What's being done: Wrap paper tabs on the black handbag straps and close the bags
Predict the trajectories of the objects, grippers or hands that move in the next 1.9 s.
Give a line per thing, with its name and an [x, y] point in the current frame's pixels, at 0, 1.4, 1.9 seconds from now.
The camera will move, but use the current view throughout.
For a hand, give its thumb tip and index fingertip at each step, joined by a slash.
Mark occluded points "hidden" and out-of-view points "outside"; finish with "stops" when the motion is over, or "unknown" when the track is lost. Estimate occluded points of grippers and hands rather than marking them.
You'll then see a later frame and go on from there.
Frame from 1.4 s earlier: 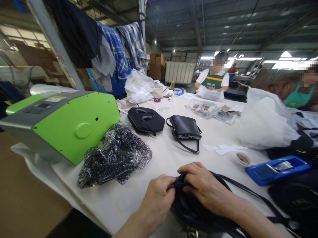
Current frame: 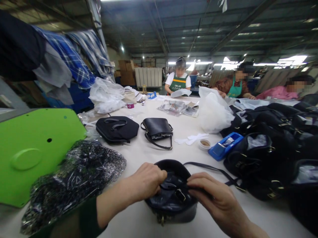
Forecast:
left hand: [158, 186]/[161, 184] [165, 195]/[173, 183] [163, 199]/[172, 186]
right hand: [192, 190]/[186, 190] [202, 189]/[203, 183] [209, 195]/[197, 190]

